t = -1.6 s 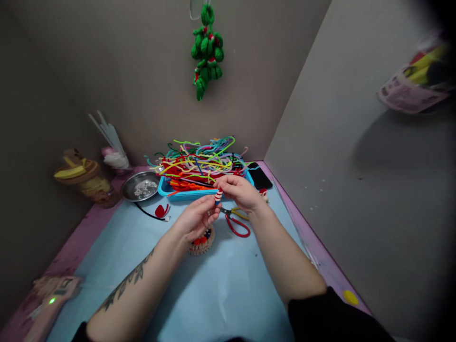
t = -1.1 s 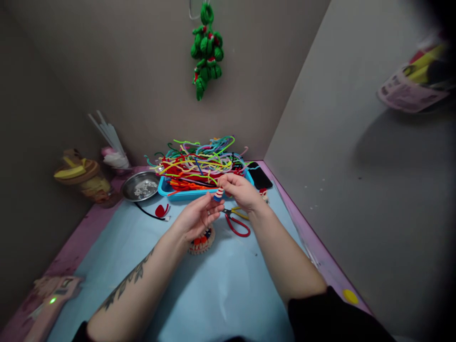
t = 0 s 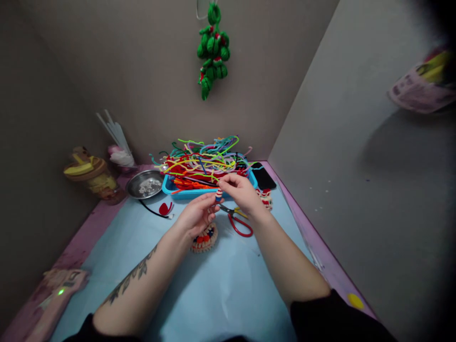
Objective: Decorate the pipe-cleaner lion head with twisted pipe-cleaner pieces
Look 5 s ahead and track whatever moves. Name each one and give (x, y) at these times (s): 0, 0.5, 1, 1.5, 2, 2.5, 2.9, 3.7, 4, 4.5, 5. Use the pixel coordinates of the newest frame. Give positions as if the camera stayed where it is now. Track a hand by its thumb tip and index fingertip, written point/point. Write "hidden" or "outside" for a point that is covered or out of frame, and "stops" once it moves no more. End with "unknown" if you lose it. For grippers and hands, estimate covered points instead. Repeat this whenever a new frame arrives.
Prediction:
small striped pipe-cleaner horn: (219, 195) (216, 193) (214, 196) (213, 196) (216, 193) (212, 186) (219, 195) (203, 225) (203, 229) (202, 230) (203, 225)
left hand: (216, 197)/(219, 195) (218, 191)/(216, 189) (216, 195)/(214, 195) (216, 196)/(214, 197) (213, 194)/(215, 193) (209, 193)/(212, 189) (218, 199)/(220, 195) (175, 213)/(177, 209) (188, 223)/(188, 218) (192, 226)/(192, 220) (191, 224)/(194, 218)
right hand: (217, 182)/(220, 186) (216, 185)/(218, 189) (217, 189)/(218, 194) (216, 189)/(218, 195) (219, 183)/(221, 190) (217, 183)/(214, 181) (218, 184)/(221, 188) (202, 216)/(204, 221) (203, 221)/(205, 226) (201, 222)/(201, 226) (207, 217)/(202, 214)

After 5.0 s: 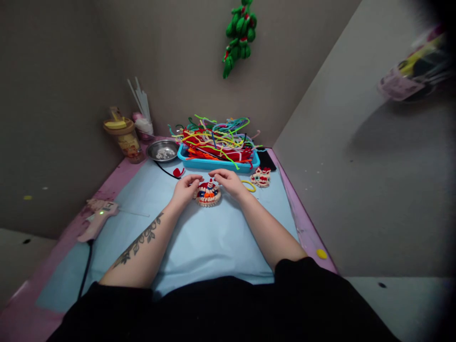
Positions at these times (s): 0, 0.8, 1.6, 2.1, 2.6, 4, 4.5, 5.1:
left hand: (201, 181)/(202, 178) (209, 181)/(212, 174) (214, 185)/(210, 179) (214, 186)/(211, 180) (212, 179)/(209, 175) (210, 179)/(209, 181) stops
right hand: (214, 176)/(210, 175) (217, 188)/(210, 182) (224, 185)/(221, 182) (223, 186)/(219, 184) (219, 187)/(217, 183) (222, 184)/(221, 178) (221, 186)/(219, 179) (220, 186)/(218, 180)

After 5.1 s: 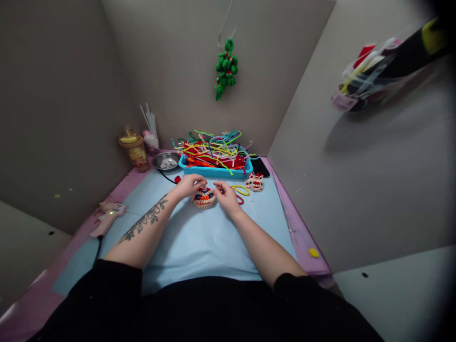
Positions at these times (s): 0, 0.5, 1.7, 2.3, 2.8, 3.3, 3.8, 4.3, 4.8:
left hand: (206, 183)/(207, 185) (198, 183)/(207, 182) (193, 185)/(206, 182) (193, 184)/(206, 183) (195, 184)/(207, 182) (194, 185)/(208, 182) (195, 187)/(208, 182) (142, 202)/(142, 198) (117, 227)/(103, 229)
right hand: (215, 189)/(214, 184) (215, 189)/(212, 185) (218, 192)/(213, 183) (217, 192)/(213, 183) (217, 191)/(214, 183) (213, 190)/(213, 179) (204, 189)/(210, 173) (204, 187)/(209, 174) (207, 181)/(208, 175)

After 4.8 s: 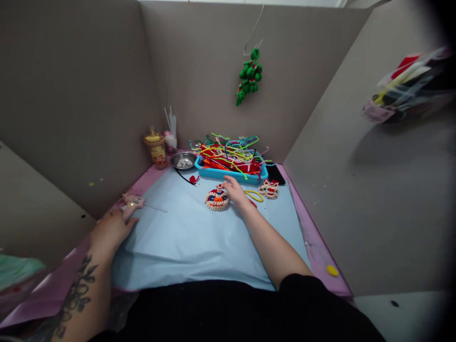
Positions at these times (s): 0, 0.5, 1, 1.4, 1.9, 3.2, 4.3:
small striped pipe-cleaner horn: (219, 188) (219, 188) (221, 188) (222, 189) (208, 178) (214, 182) (213, 182)
pink hot glue gun: (130, 206) (171, 181) (257, 174) (254, 178) (241, 183) (236, 183) (235, 182)
left hand: (137, 217)/(125, 217) (178, 190)/(175, 191) (228, 184)/(230, 177) (226, 189)/(223, 188) (213, 175)/(211, 180) (216, 179)/(210, 185) (212, 180)/(213, 182)
right hand: (222, 182)/(223, 177) (227, 180)/(225, 176) (242, 178)/(238, 175) (239, 187)/(240, 183) (235, 196)/(233, 194) (231, 195)/(233, 201) (229, 194)/(232, 202)

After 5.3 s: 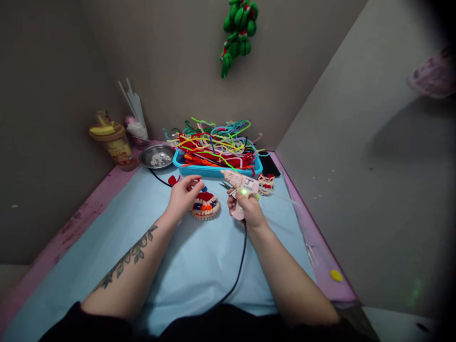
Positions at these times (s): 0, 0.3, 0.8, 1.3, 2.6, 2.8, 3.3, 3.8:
small striped pipe-cleaner horn: (201, 186) (203, 191) (204, 193) (206, 196) stops
left hand: (204, 183)/(203, 178) (207, 190)/(206, 185) (209, 193)/(208, 188) (203, 190)/(206, 186) (207, 194)/(209, 195) (204, 191)/(208, 190) (205, 189)/(208, 187) (206, 190)/(206, 194)

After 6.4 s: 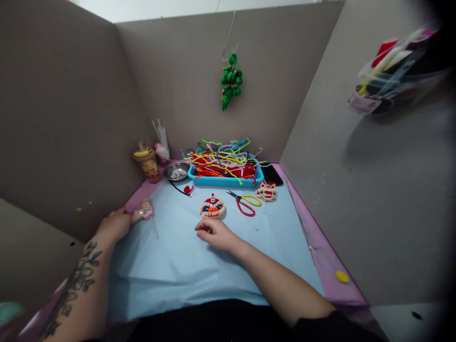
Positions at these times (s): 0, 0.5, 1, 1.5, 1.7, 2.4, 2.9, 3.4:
red coiled pipe-cleaner piece: (187, 190) (189, 187) (202, 189) (213, 204) (214, 204) (220, 199) stops
left hand: (136, 217)/(132, 222) (194, 191)/(187, 190) (211, 190)/(207, 178) (224, 210)/(218, 191) (226, 211)/(217, 190) (218, 199)/(218, 199) (221, 205)/(221, 207) (220, 202)/(220, 207)
right hand: (197, 235)/(196, 232) (193, 252)/(191, 246) (219, 205)/(217, 203) (221, 203)/(219, 204) (223, 202)/(222, 206) (223, 201)/(225, 202) (222, 205)/(222, 207) (225, 199)/(226, 198)

